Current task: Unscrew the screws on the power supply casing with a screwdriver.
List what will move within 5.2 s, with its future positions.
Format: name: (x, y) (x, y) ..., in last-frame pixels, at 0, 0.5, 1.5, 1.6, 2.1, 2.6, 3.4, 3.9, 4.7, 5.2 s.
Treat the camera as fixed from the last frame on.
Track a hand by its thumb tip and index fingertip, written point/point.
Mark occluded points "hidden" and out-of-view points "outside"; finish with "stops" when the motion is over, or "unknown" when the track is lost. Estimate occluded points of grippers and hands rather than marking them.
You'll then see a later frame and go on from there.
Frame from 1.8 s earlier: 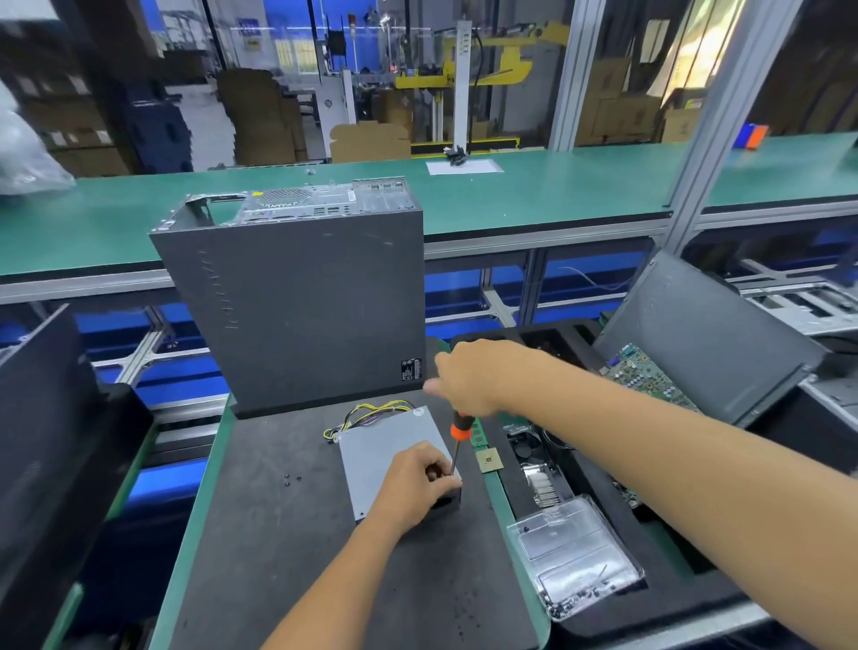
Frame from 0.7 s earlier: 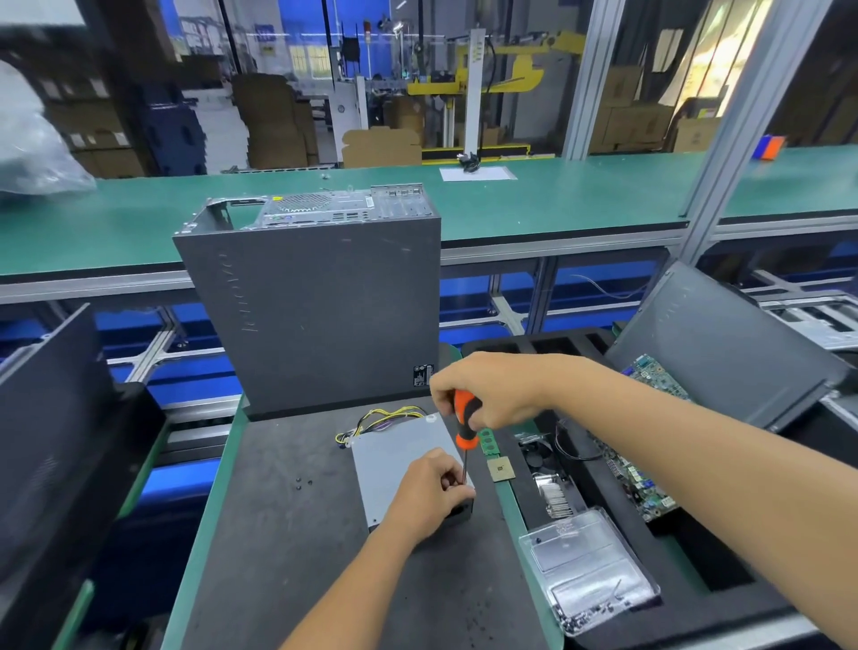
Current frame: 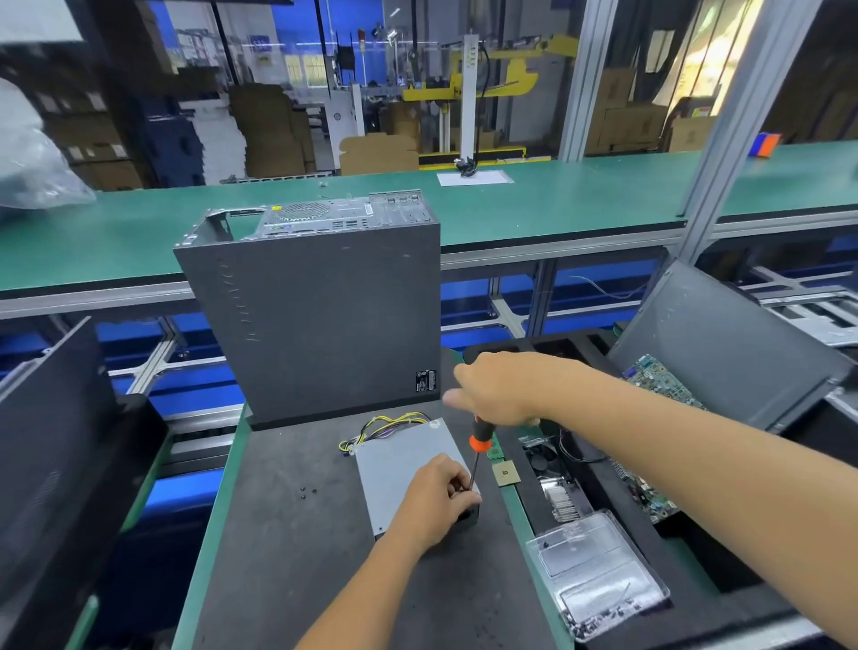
orange and black screwdriver: (480, 440) (485, 440) (480, 439) (486, 441) (479, 442) (474, 441) (485, 434) (495, 430) (476, 416) (343, 410)
left hand: (479, 491)/(467, 490) (480, 491)/(468, 489) (474, 494)/(475, 492) (476, 494)/(476, 492) (477, 494)/(469, 492) (480, 493)/(471, 493) (482, 478)/(462, 477) (476, 477)/(464, 472) (462, 455)/(452, 467) (265, 490)/(284, 484)
right hand: (461, 403)/(476, 398) (465, 390)/(482, 384) (475, 422)/(476, 401) (470, 396)/(485, 392) (471, 416)/(466, 408) (475, 402)/(471, 408) (475, 401)/(480, 395) (481, 395)/(489, 391) (467, 373)/(492, 386) (374, 397)/(379, 398)

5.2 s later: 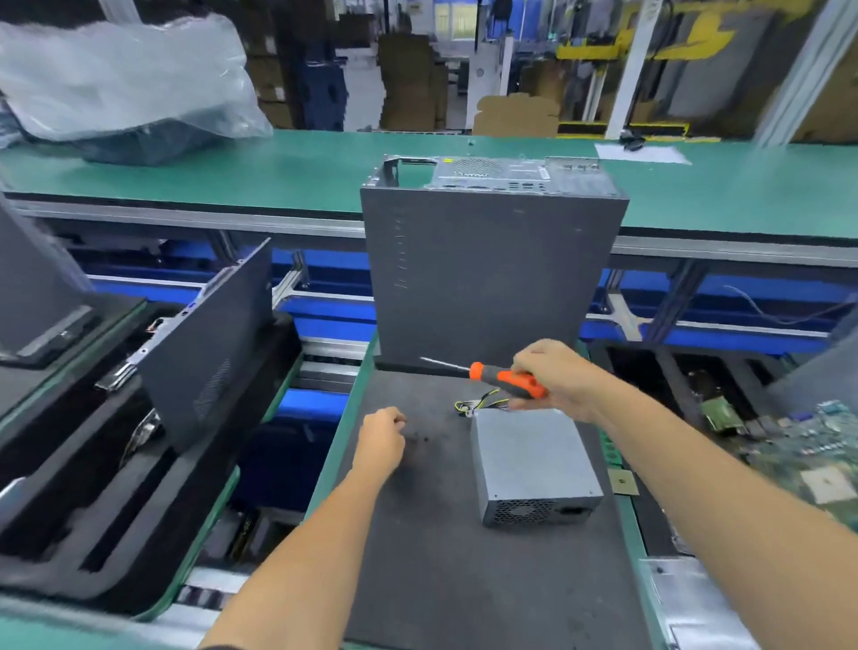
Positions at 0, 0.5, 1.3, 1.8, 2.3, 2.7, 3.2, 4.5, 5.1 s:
orange and black screwdriver: (488, 374) (444, 390) (562, 407) (556, 405) (557, 379) (532, 354) (523, 339) (502, 330) (506, 332)
grey metal power supply: (534, 465) (534, 465) (529, 459) (521, 452) (522, 435) stops
left hand: (388, 426)/(404, 426) (391, 428)/(399, 434) (522, 516)/(493, 413) (501, 485)/(485, 415) (506, 391)/(497, 397) (488, 380)/(491, 376) (487, 381)/(490, 381) (483, 380)/(485, 379) (478, 380)/(489, 375)
right hand: (519, 369)/(528, 372) (450, 421)/(450, 416) (572, 412)/(575, 424) (561, 412)/(572, 418) (562, 391)/(573, 398) (544, 367)/(542, 355) (519, 336)/(530, 321) (494, 306)/(514, 296) (484, 296)/(525, 304)

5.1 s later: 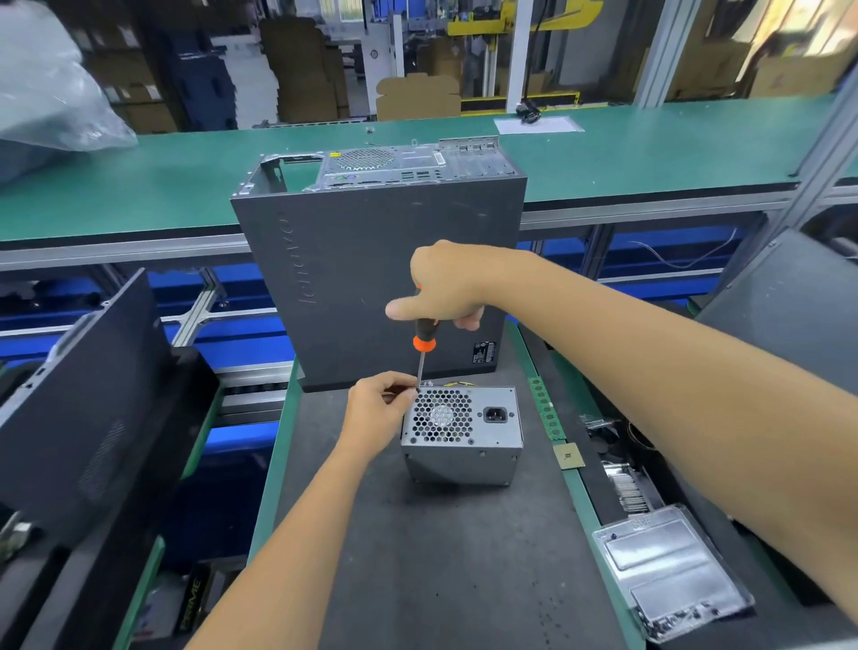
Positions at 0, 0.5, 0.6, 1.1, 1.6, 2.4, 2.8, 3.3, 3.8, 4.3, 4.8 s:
orange and black screwdriver: (425, 340) (419, 339) (416, 335) (415, 339) (421, 338) (416, 335) (420, 336) (415, 336) (413, 337) (422, 334) (447, 343)
left hand: (409, 390)/(419, 383) (421, 389)/(422, 386) (421, 388)/(421, 388) (423, 389)/(420, 387) (427, 389)/(424, 389) (426, 390)/(422, 391) (425, 389)/(421, 392) (425, 389)/(420, 392) (424, 386)/(418, 389) (422, 385)/(420, 392) (393, 378)/(394, 386)
right hand: (393, 304)/(439, 306) (440, 307)/(414, 327) (426, 315)/(396, 309) (415, 316)/(396, 306) (411, 319)/(394, 307) (408, 302)/(402, 299) (395, 292)/(408, 291) (407, 298)/(402, 297) (404, 318)/(404, 304) (394, 290)/(432, 297) (468, 335)/(479, 331)

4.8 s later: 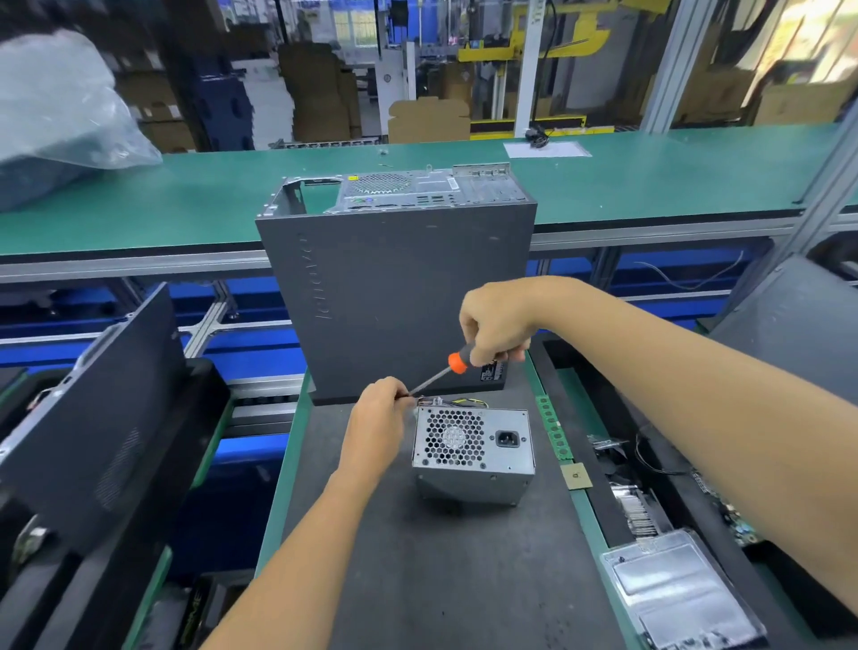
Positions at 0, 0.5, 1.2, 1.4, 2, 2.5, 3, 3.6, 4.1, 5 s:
orange and black screwdriver: (459, 362) (421, 380) (426, 374) (487, 350) (523, 370) (454, 416) (454, 420) (439, 407) (430, 418) (428, 416)
left hand: (404, 395)/(404, 403) (344, 447)/(353, 444) (362, 423)/(377, 419) (441, 391)/(452, 387) (467, 420)/(486, 416) (417, 461)/(425, 452) (430, 457)/(428, 459) (416, 453)/(424, 459) (424, 458)/(419, 463) (434, 461)/(425, 466)
right hand: (479, 355)/(489, 351) (434, 402)/(443, 388) (443, 395)/(448, 378) (501, 361)/(512, 352) (542, 374)/(558, 366) (454, 409)/(477, 398) (457, 409)/(482, 395) (421, 371)/(434, 366) (420, 407)/(425, 396) (411, 403)/(402, 375)

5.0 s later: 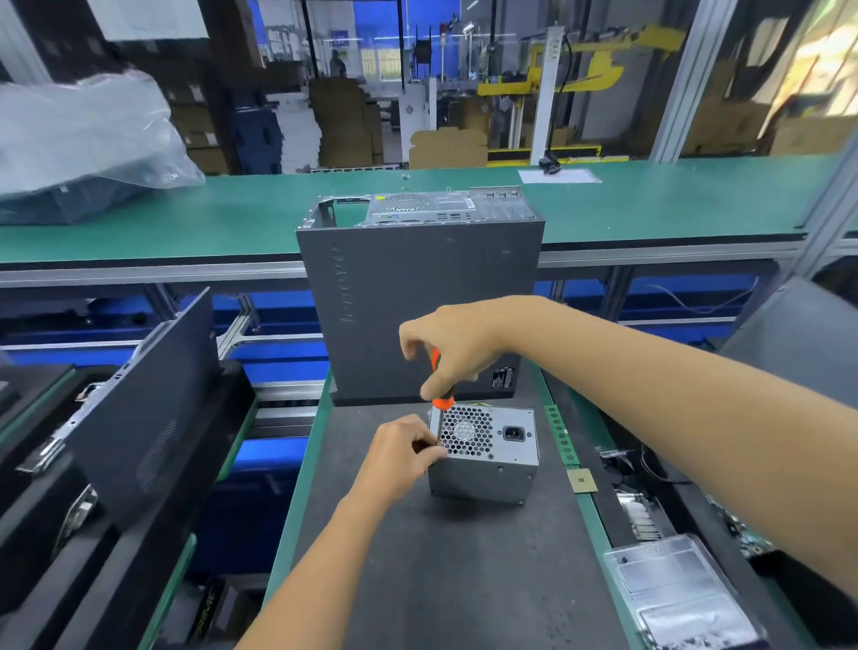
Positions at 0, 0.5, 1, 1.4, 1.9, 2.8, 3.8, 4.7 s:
left hand: (446, 448)/(438, 452) (447, 446)/(433, 452) (451, 449)/(434, 453) (453, 451)/(437, 452) (450, 454)/(438, 452) (449, 451)/(441, 450) (451, 446)/(436, 446) (360, 442)/(370, 447)
right hand: (429, 384)/(420, 361) (431, 380)/(412, 382) (429, 363)/(424, 347) (435, 351)/(452, 340) (431, 362)/(420, 363) (435, 373)/(441, 360) (435, 354)/(438, 350) (453, 418)/(461, 415)

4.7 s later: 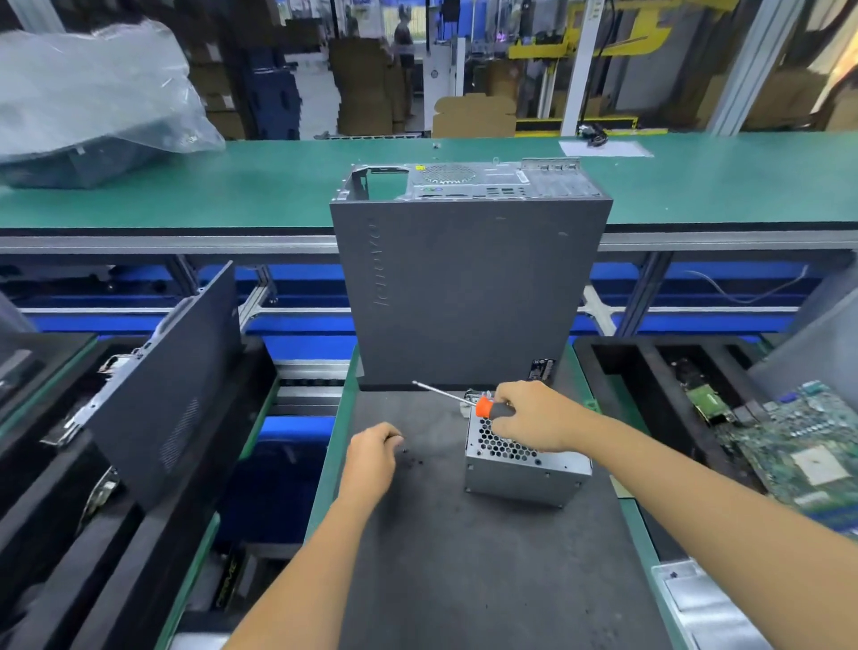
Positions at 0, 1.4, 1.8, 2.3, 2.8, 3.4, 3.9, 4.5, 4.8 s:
orange and black screwdriver: (483, 407) (581, 407) (577, 417) (569, 414) (567, 419) (553, 426) (563, 424) (570, 422) (569, 421)
left hand: (390, 439)/(401, 445) (534, 449)/(539, 449) (540, 456)/(539, 457) (534, 454)/(536, 460) (535, 463)/(538, 468) (543, 468)/(537, 470) (546, 469)/(543, 469) (546, 471)/(541, 467) (547, 471)/(534, 465)
right hand: (496, 424)/(505, 420) (579, 387)/(589, 375) (575, 393)/(587, 386) (561, 381)/(577, 373) (557, 379)/(572, 380) (555, 412)/(548, 412) (531, 384)/(586, 382) (552, 371)/(580, 383) (582, 393)/(558, 397)

